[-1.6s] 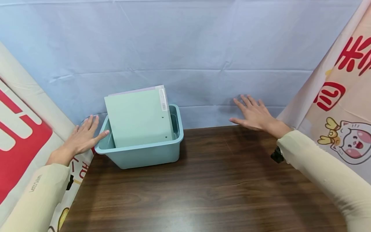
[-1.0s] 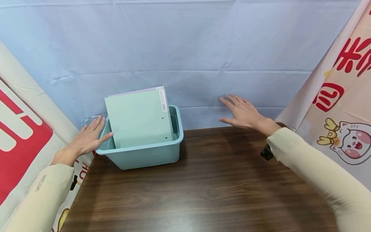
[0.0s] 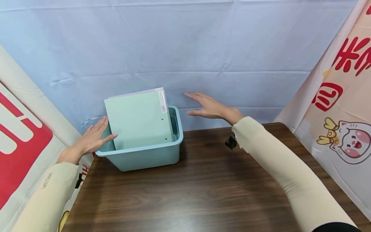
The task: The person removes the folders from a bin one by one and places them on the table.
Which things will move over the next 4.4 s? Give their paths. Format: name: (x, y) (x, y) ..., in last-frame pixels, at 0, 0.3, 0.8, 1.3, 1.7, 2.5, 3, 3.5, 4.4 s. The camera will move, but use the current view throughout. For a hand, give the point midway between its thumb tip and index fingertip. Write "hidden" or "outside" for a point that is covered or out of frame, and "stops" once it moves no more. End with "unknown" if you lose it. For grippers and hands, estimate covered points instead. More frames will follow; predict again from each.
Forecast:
mint green folder: (139, 122) (139, 122) (139, 122) (139, 122) (139, 122) (139, 122) (141, 122) (144, 120) (148, 109)
right hand: (190, 103) (183, 103) (173, 102) (167, 102) (162, 102) (158, 108) (160, 110) (164, 106) (171, 95)

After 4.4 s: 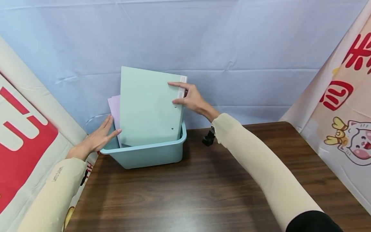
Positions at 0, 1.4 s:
mint green folder: (152, 108) (175, 73)
right hand: (175, 93) (211, 69)

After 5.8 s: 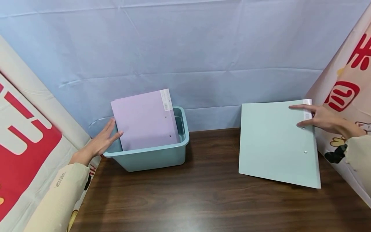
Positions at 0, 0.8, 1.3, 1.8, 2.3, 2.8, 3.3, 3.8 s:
mint green folder: (278, 141) (282, 144) (284, 147) (284, 151) (283, 152) stops
right hand: (297, 115) (294, 120) (292, 124) (290, 129) (287, 132) (286, 133) (287, 134) (284, 126)

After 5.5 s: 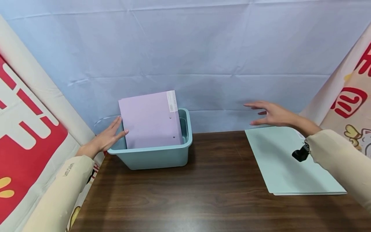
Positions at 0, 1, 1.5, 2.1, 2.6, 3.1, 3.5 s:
right hand: (252, 115) (227, 112) (216, 111) (205, 108) (197, 106) (186, 106) (180, 105)

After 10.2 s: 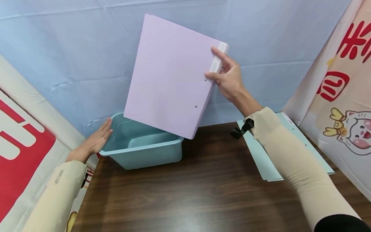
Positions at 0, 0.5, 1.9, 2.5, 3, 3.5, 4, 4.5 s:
lavender folder: (173, 77) (189, 83) (225, 106) (231, 121) (228, 134) (223, 141) (221, 144) (220, 147)
right hand: (211, 62) (227, 64) (259, 79) (261, 94) (252, 106) (244, 114) (239, 118) (235, 121)

